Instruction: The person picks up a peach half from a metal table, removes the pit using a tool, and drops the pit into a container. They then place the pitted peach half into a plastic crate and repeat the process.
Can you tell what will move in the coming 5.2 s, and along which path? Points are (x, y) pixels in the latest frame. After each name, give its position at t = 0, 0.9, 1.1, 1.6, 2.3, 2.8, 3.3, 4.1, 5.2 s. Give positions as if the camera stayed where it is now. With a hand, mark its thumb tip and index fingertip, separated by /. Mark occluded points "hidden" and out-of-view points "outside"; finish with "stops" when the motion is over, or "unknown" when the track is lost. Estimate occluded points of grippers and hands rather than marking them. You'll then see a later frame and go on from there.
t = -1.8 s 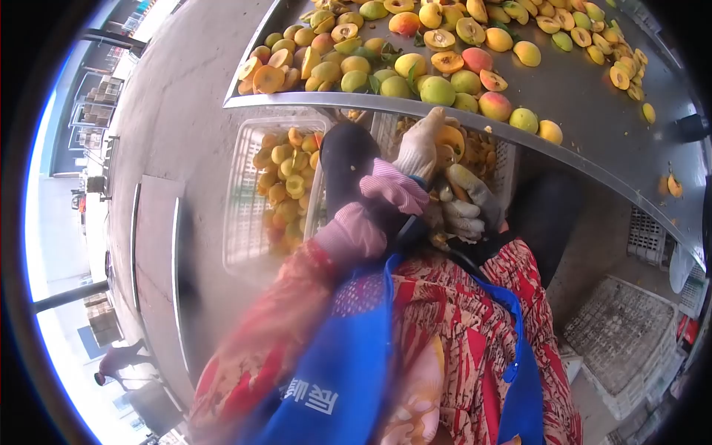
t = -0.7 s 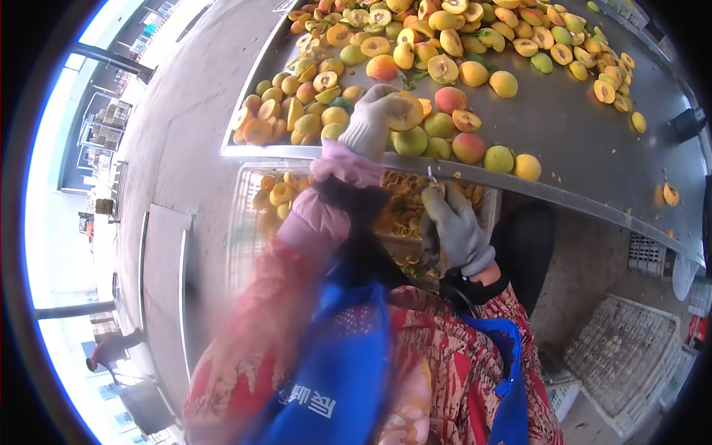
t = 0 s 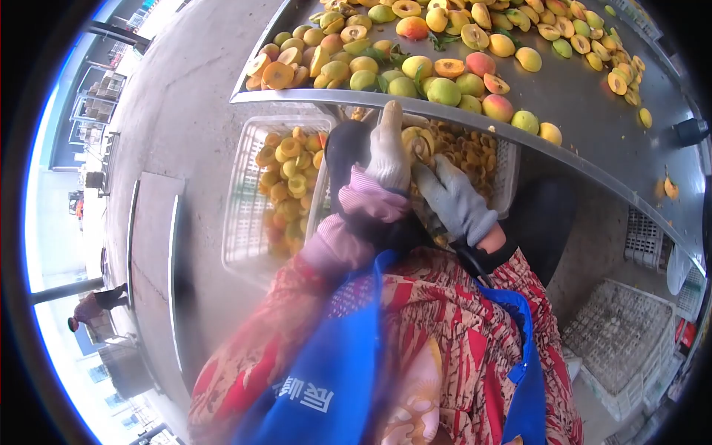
metal pitting tool: (423, 154) (430, 166) (427, 166) (422, 167) hidden hidden (453, 166) (451, 147) (440, 134)
red-orange peach half: (412, 28) (412, 28) (412, 28) (412, 28) (412, 28) (412, 28) (412, 28) (419, 35) (435, 123)
left hand: (388, 104)/(421, 123) (428, 116)/(430, 125) (442, 137)/(439, 142) (417, 119)/(432, 133) (415, 173)/(419, 176) (447, 146)/(445, 148) (319, 82)/(303, 74) (410, 36)/(410, 23) (419, 104)/(428, 104)
right hand: (419, 171)/(423, 169) (420, 176)/(416, 169) (419, 180)/(413, 189) (425, 185)/(427, 204) (425, 185)/(412, 196) (433, 201)/(435, 222) (444, 174)/(448, 170) (445, 165)/(442, 162) (436, 147)/(429, 145)

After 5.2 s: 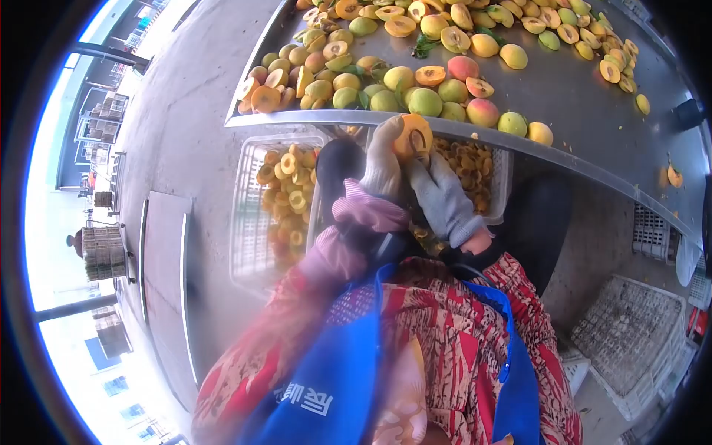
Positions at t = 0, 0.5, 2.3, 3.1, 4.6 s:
metal pitting tool: (419, 147) (402, 157) (444, 178) (468, 124) (416, 178)
red-orange peach half: (413, 137) (399, 147) hidden hidden hidden
yellow peach half: (455, 39) (455, 39) (455, 39) (431, 60) (413, 154)
left hand: (394, 120)/(406, 118) (381, 129)/(392, 122) (313, 101)/(285, 92) (439, 62)/(434, 45) (409, 127)/(413, 135)
right hand: (415, 161)/(410, 158) (398, 166)/(398, 166) (436, 190)/(439, 193) (461, 143)/(451, 137) (411, 181)/(410, 203)

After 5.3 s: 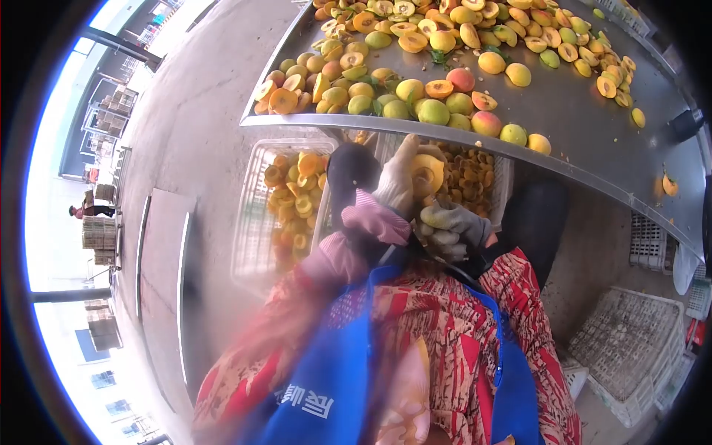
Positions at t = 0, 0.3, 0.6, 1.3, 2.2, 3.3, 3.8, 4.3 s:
metal pitting tool: (436, 189) (439, 193) (438, 184) (427, 147) (434, 171) (427, 185) hidden hidden
red-blushed peach half: (461, 80) (461, 80) (468, 80) (418, 138) (423, 163) (419, 170) (422, 168) (426, 166)
left hand: (417, 138)/(436, 156) (326, 115)/(305, 102) (471, 78)/(460, 58) (400, 110)/(414, 115) (413, 152)/(424, 139) (417, 145)/(429, 159) (418, 151)/(417, 161) (431, 145)/(432, 155)
right hand: (429, 215)/(426, 228) (431, 204)/(441, 194) (438, 196)/(439, 193) (421, 165)/(423, 159) (429, 187)/(430, 186) (420, 189)/(419, 192) (409, 219)/(417, 212) (416, 213)/(411, 219)

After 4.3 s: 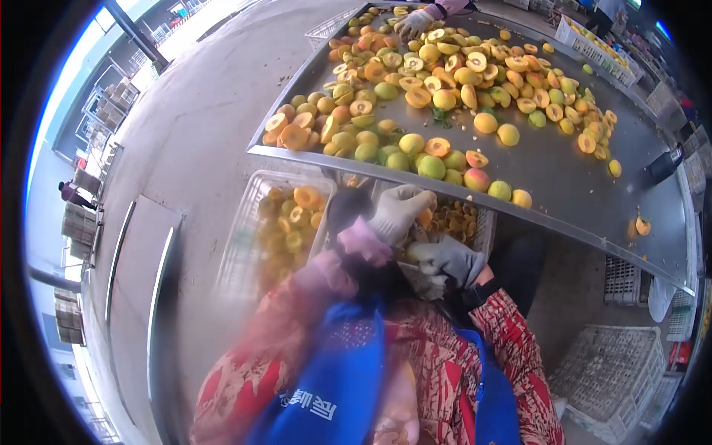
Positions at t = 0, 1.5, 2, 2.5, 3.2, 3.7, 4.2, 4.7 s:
metal pitting tool: hidden (618, 181) (628, 154) (550, 86) (486, 39) (527, 187) (422, 207) (411, 214)
pile of peach halves: (565, 106) (565, 106) (560, 119) (522, 117) (443, 120) stops
yellow peach half: hidden hidden hidden hidden (387, 129) (391, 135) (415, 193) (407, 205)
left hand: (432, 197)/(431, 206) (391, 155)/(393, 142) (384, 154)/(388, 142) (387, 152)/(394, 136) (392, 152)/(386, 141) (387, 142)/(395, 125) (394, 167)/(411, 170) (390, 187)/(402, 183)
right hand: (415, 255)/(411, 260) (610, 178)/(608, 185) (621, 147)/(622, 153) (547, 94)/(546, 92) (483, 40)/(476, 44) (524, 198)/(511, 196) (423, 227)/(424, 222) (408, 232)/(413, 233)

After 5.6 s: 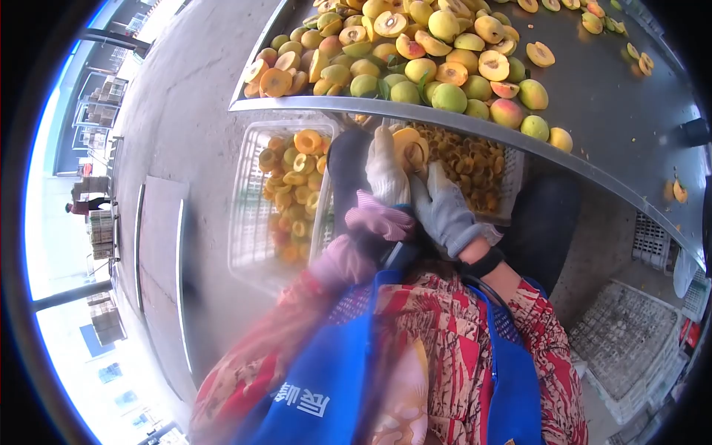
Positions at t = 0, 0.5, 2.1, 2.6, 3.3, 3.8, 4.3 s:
metal pitting tool: (417, 161) (416, 170) (454, 164) (431, 156) (428, 162) (420, 163) (426, 179)
yellow peach half: hidden hidden (400, 21) (404, 130) (416, 151) (412, 159) (418, 168)
left hand: (380, 130)/(398, 127) (395, 127)/(408, 131) (404, 33)/(392, 17) (382, 104)/(395, 98) (383, 110)/(423, 126) (376, 126)/(414, 137) (404, 127)/(424, 140)
right hand: (413, 182)/(423, 178) (416, 182)/(417, 189) (459, 173)/(448, 179) (428, 179)/(432, 176) (424, 182)/(433, 173) (416, 184)/(425, 181) (421, 198)/(424, 192)

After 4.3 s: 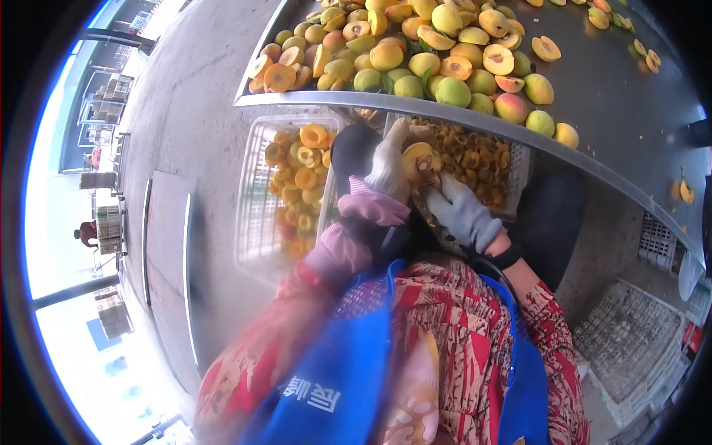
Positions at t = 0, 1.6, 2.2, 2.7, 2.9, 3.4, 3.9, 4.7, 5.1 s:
metal pitting tool: (429, 174) (452, 184) (482, 140) (476, 138) (486, 137) (483, 155) (443, 174) (430, 176) (434, 177)
orange peach half: hidden hidden (434, 33) (439, 160) (443, 162) (438, 161) (423, 160) (422, 165) (429, 165)
green leaf: hidden hidden (444, 33) (445, 137) (477, 131) hidden hidden hidden hidden
left hand: (406, 122)/(427, 134) (309, 98)/(286, 94) (458, 54)/(431, 29) (426, 134)/(438, 129) (427, 142)/(445, 140) (415, 133)/(421, 129) (392, 129)/(417, 130) (398, 131)/(423, 142) (400, 131)/(424, 138)
right hand: (423, 193)/(427, 187) (449, 188)/(447, 184) (474, 152)/(467, 159) (454, 158)/(457, 151) (466, 151)/(471, 149) (470, 166)/(472, 167) (438, 182)/(443, 184) (426, 183)/(423, 198) (435, 184)/(426, 202)

